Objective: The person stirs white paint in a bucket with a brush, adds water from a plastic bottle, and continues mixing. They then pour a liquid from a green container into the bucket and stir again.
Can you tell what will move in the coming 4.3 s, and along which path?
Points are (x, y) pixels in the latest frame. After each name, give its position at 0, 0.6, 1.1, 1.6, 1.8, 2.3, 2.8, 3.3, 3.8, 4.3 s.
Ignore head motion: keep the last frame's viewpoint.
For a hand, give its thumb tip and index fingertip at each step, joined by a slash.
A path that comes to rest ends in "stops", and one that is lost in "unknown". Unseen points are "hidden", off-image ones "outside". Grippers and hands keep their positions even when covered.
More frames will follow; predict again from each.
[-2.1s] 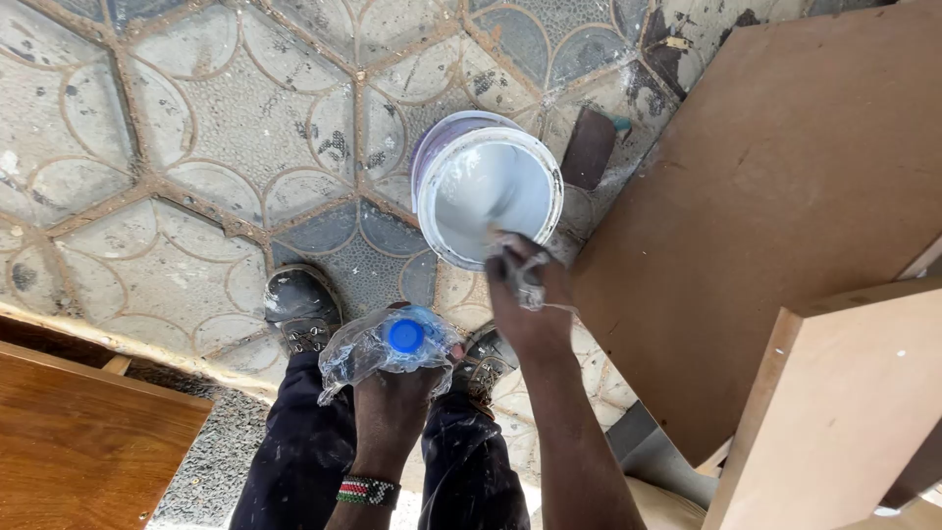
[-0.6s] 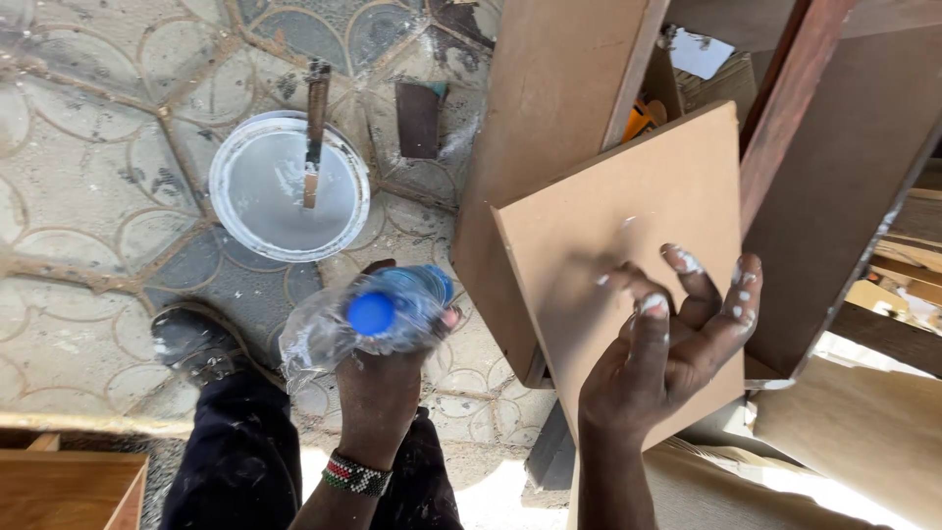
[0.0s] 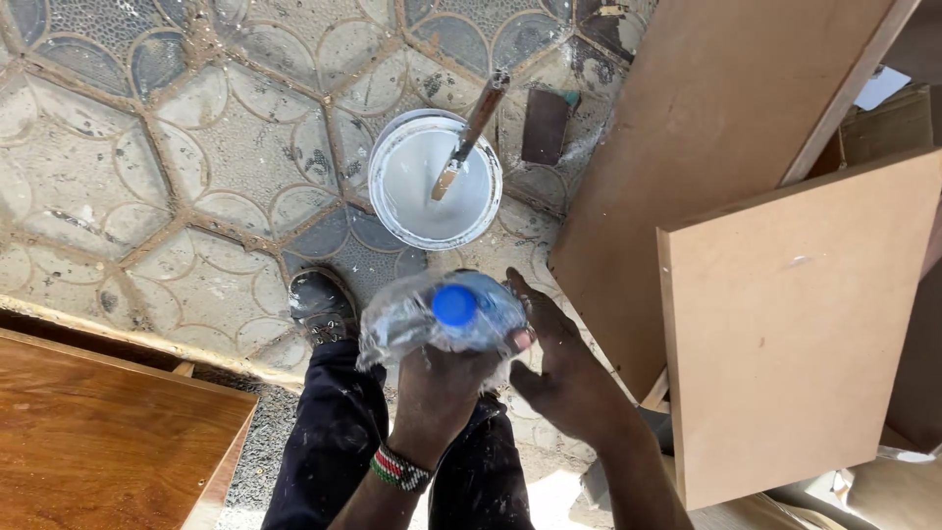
purple and white paint bucket: (434, 180) (434, 180) (434, 180) (434, 180) (434, 180) (434, 180) (430, 174) (435, 175) (431, 171) (455, 148)
dark-handled paintbrush: (469, 135) (455, 146) (437, 184) (451, 168) (421, 203) (448, 196) (405, 216) (408, 233) (470, 204) (509, 212)
plastic water bottle with blue cap: (453, 314) (318, 297) (315, 77) (452, 18) (452, 1) stops
left hand: (511, 342)/(527, 327) (397, 298)/(377, 290) (371, 88)/(352, 99) (477, 62)/(463, 35) (425, 80)/(400, 42) (370, 205)/(369, 200) (372, 195)/(371, 191) (376, 194)/(374, 188) (384, 168)/(372, 186) (431, 151)/(408, 182)
right hand: (516, 366)/(512, 276) (449, 115)/(463, 120) (418, 188)/(428, 169) (444, 180)/(450, 155) (412, 214)/(407, 179) (439, 214)/(448, 176) (396, 227)/(398, 194) (398, 238)/(400, 209) (454, 207)/(463, 178) (507, 218)/(519, 199)

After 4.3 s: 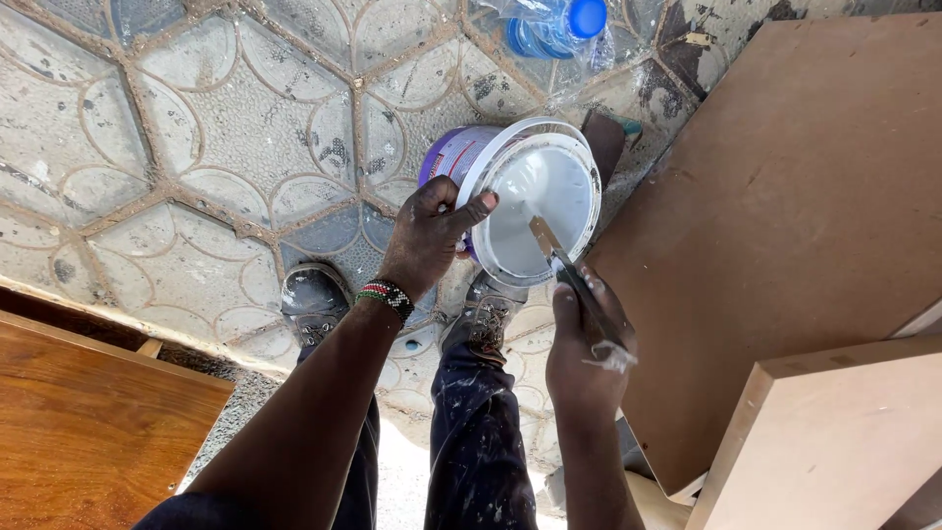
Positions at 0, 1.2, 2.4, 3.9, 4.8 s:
purple and white paint bucket: (523, 199) (525, 198) (519, 208) (504, 212) (500, 209)
dark-handled paintbrush: (571, 283) (603, 271) (597, 247) (537, 256) (522, 274)
left hand: (494, 197)/(459, 222) (473, 198)/(463, 217) (475, 209)/(458, 232) (460, 210)/(442, 230) (457, 200)/(434, 232)
right hand: (568, 290)/(582, 269) (535, 260)/(534, 238) (575, 241)/(580, 225) (523, 265)/(518, 239) (499, 285)/(493, 258)

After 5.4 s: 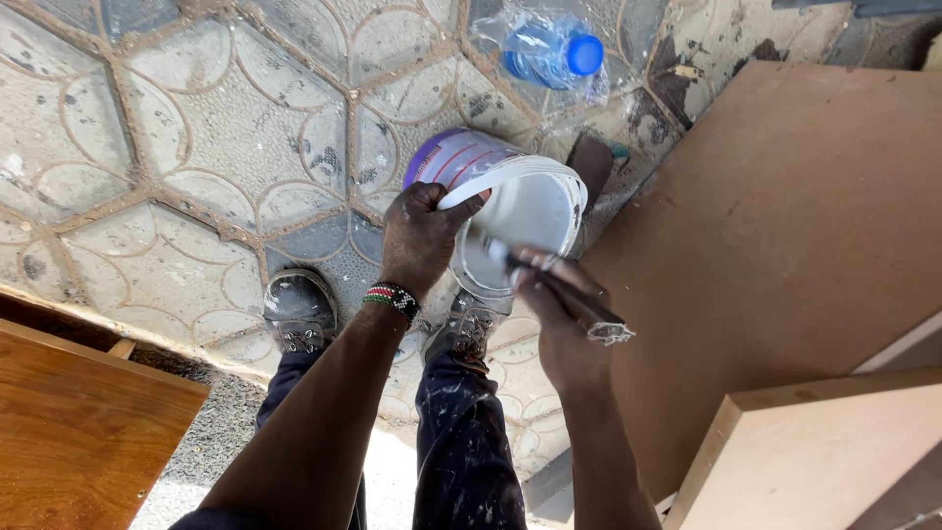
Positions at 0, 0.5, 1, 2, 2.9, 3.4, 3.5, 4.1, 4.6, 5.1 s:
purple and white paint bucket: (505, 213) (507, 211) (505, 210) (518, 217) (522, 213) (511, 232) (512, 227) (494, 233) (497, 226) (500, 227)
dark-handled paintbrush: (548, 281) (543, 280) (572, 284) (548, 265) (533, 273) (587, 255) (544, 264) (562, 273) (520, 312) (561, 267)
left hand: (482, 200)/(448, 226) (482, 190)/(453, 219) (480, 183)/(442, 220) (492, 200)/(472, 239) (484, 210)/(471, 251) (465, 240)/(457, 278) (466, 232)/(456, 271) (456, 251)/(428, 270) (437, 244)/(436, 251) (437, 249)/(436, 259)
right hand: (513, 272)/(517, 249) (510, 277)/(511, 257) (557, 269)/(553, 273) (524, 257)/(526, 234) (516, 279)/(519, 248) (582, 256)/(585, 244) (526, 274)/(538, 238) (547, 281)/(553, 251) (497, 326)/(487, 297) (543, 274)/(545, 236)

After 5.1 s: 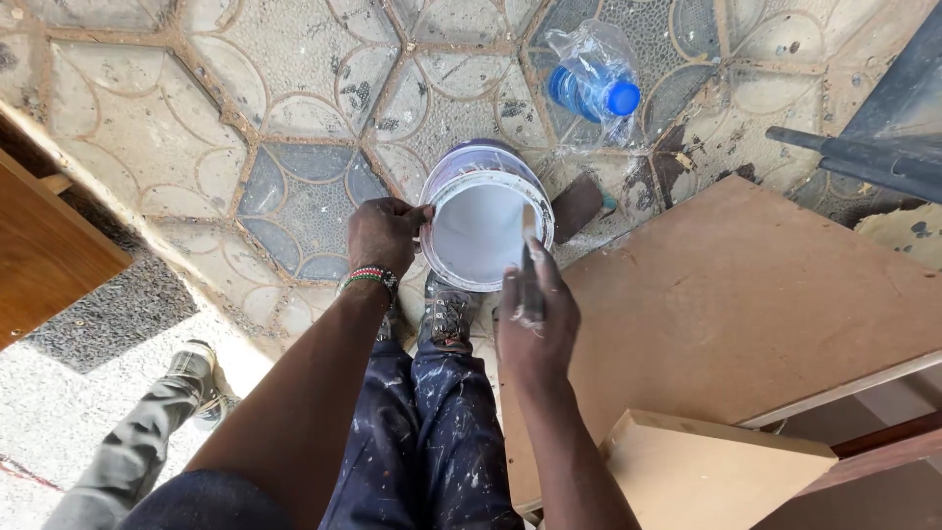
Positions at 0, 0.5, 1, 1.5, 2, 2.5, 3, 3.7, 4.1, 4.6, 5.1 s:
dark-handled paintbrush: (528, 268) (476, 292) (526, 269) (486, 288) (457, 274) stops
long glossy orange wooden cabinet: (50, 247) (50, 247) (50, 247) (50, 247) (50, 247) (50, 247) (50, 247) (50, 247) (50, 247) outside hidden
left hand: (426, 211)/(420, 221) (431, 212)/(417, 227) (433, 217)/(424, 239) (380, 262)/(409, 250) (355, 293)/(371, 297) (210, 375)/(254, 341) outside outside outside outside outside
right hand: (514, 264)/(529, 234) (461, 301)/(462, 274) (505, 278)/(517, 247) (462, 328)/(488, 261) (489, 325)/(503, 274) (381, 352)/(382, 346) outside outside outside outside outside

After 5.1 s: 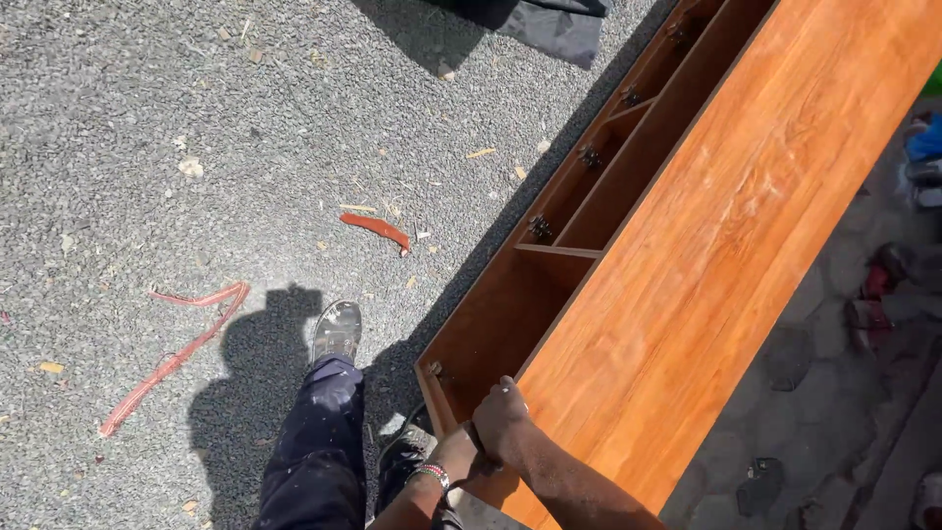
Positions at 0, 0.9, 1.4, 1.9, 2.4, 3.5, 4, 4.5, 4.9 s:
long glossy orange wooden cabinet: (699, 243) (682, 245) (598, 76) (564, 66) (511, 157) (511, 157) hidden hidden hidden
left hand: (497, 456)/(489, 456) (454, 354)/(456, 385) (328, 94)/(334, 148) (274, 9)/(295, 53) (300, 58)/(386, 71) outside outside outside outside
right hand: (487, 445)/(490, 425) (445, 390)/(461, 370) (316, 135)/(351, 143) (255, 69)/(288, 19) (409, 159)/(431, 126) outside outside outside outside

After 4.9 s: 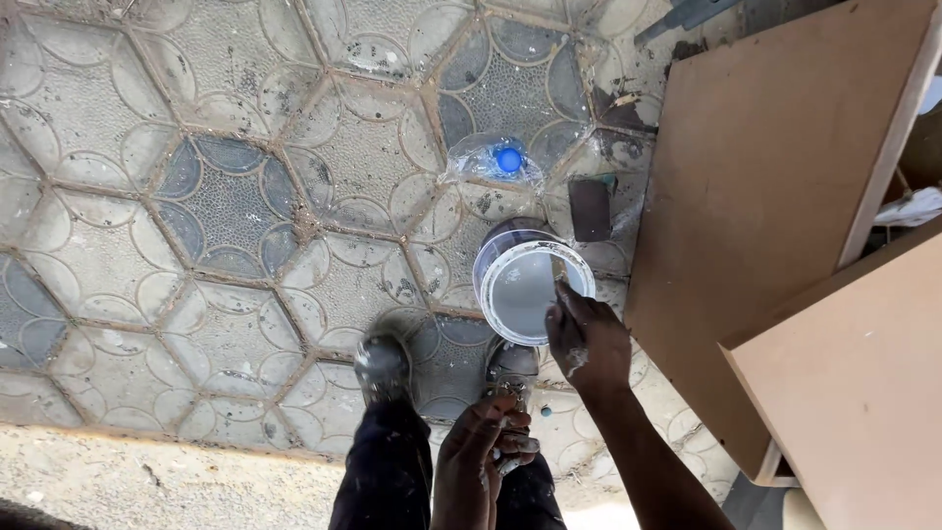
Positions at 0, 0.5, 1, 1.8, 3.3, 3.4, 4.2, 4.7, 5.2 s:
dark-handled paintbrush: (567, 306) (551, 329) (543, 307) (552, 348) (584, 270) stops
plastic water bottle with blue cap: (497, 162) (497, 162) (497, 162) (497, 162) (403, 273) (387, 305) (470, 422) (477, 393) (488, 388)
left hand: (498, 413)/(513, 403) (441, 368)/(446, 352) (451, 359)/(458, 344) (453, 368)/(463, 349) (416, 292)/(370, 250) (426, 312)/(384, 267) (534, 432)/(527, 430) (540, 386)/(529, 377) (507, 386)/(502, 375)
right hand: (555, 308)/(557, 280) (545, 333)/(546, 318) (533, 318)/(548, 299) (535, 358)/(565, 335) (400, 280)/(416, 256) (383, 313)/(403, 279) (472, 477)/(466, 435) (476, 418)/(499, 394) (504, 421)/(516, 369)

